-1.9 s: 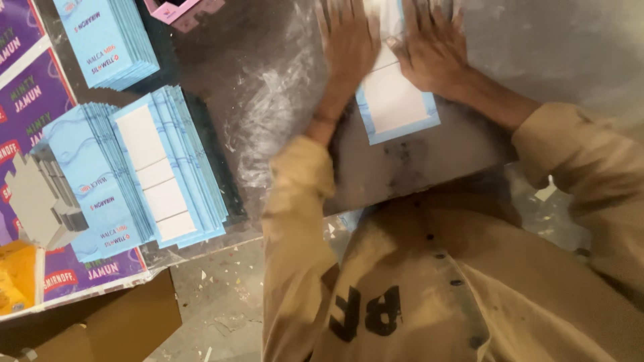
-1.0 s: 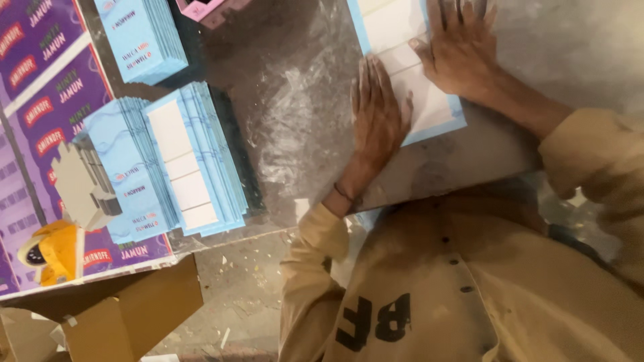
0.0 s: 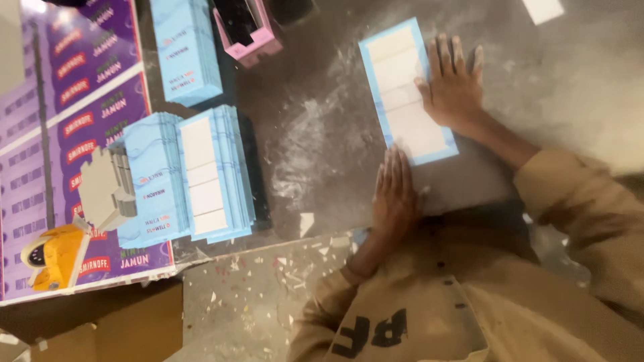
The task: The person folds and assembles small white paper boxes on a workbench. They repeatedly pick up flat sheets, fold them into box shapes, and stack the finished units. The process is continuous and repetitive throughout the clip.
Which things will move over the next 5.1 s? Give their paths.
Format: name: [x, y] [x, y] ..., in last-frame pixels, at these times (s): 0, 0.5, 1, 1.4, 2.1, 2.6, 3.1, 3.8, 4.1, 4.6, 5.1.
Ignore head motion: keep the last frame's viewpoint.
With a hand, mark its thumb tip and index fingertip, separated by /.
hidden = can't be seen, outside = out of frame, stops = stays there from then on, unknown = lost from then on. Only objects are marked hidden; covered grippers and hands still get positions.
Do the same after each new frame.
light blue printed card cover with white inner panels: [408, 93] [403, 99] [401, 127] [258, 135] [206, 178] [213, 172] [215, 169] [219, 167] [215, 166] [213, 173] [195, 174]
left hand: [428, 187]/[401, 151] [419, 181]/[399, 154] [407, 203]/[392, 167] [250, 200]/[250, 201] [235, 208]/[187, 221] [234, 166]/[178, 169] [236, 160]/[185, 162] [239, 155]/[183, 157] [245, 160]/[182, 151] [241, 167]/[180, 155] [213, 187]/[163, 198]
right hand: [420, 82]/[436, 44] [439, 154]/[449, 117] [426, 165]/[423, 146] [408, 178]/[399, 154] [400, 187]/[394, 166] [399, 191]/[394, 168] [399, 191]/[394, 169] [399, 190]/[393, 169] [399, 190]/[394, 168] [398, 191]/[392, 168] [395, 195]/[385, 171]

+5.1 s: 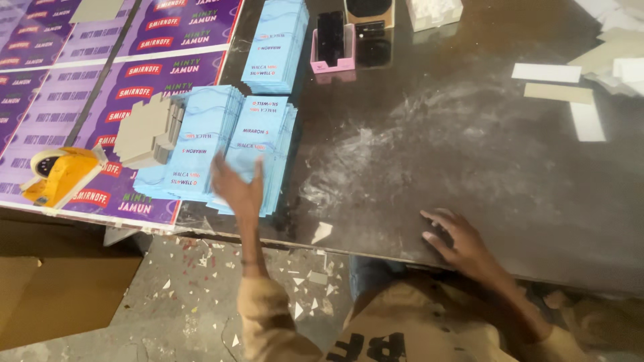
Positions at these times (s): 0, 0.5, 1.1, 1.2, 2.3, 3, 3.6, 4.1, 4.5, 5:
light blue printed card cover with white inner panels: [252, 147] [250, 151] [254, 156] [254, 158] [272, 150] [270, 144] [264, 142] stops
stack of light blue card covers: [258, 154] [244, 159] [249, 161] [250, 163] [271, 155] [272, 147] stops
left hand: [261, 164]/[215, 155] [235, 203]/[219, 218] [234, 203]/[220, 216] [231, 204]/[221, 216] [240, 199]/[227, 200] [238, 196]/[222, 197] [235, 201]/[216, 210] [361, 193]/[348, 180] [424, 199]/[418, 183] [497, 220]/[497, 199]
right hand: [426, 235]/[423, 210] [288, 129]/[287, 109] [257, 117]/[268, 101] [256, 115]/[272, 102] [296, 140]/[317, 135] [290, 153]/[313, 147] [357, 208]/[348, 202] [445, 218]/[428, 212] [477, 252]/[463, 236] [613, 222]/outside

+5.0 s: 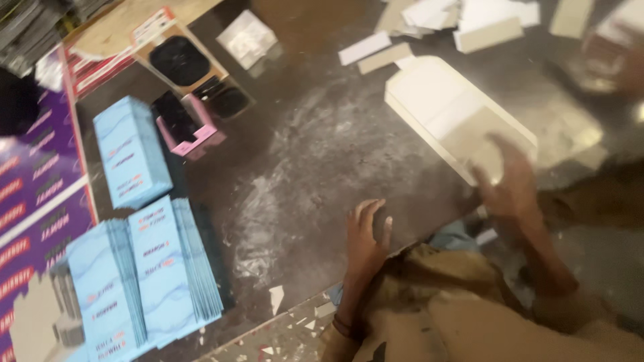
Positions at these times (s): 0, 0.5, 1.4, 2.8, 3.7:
cream wrapper sheet with white and grey board panels: [460, 121] [465, 122] [438, 144] [378, 191] [381, 202]
left hand: [390, 217]/[382, 198] [410, 96]/[386, 56] [385, 129]/[385, 105] [343, 201]/[339, 174] [335, 214]/[326, 190]
right hand: [472, 169]/[488, 141] [522, 182]/[556, 165] [514, 194]/[544, 175] [397, 172]/[389, 153] [415, 185]/[399, 163]

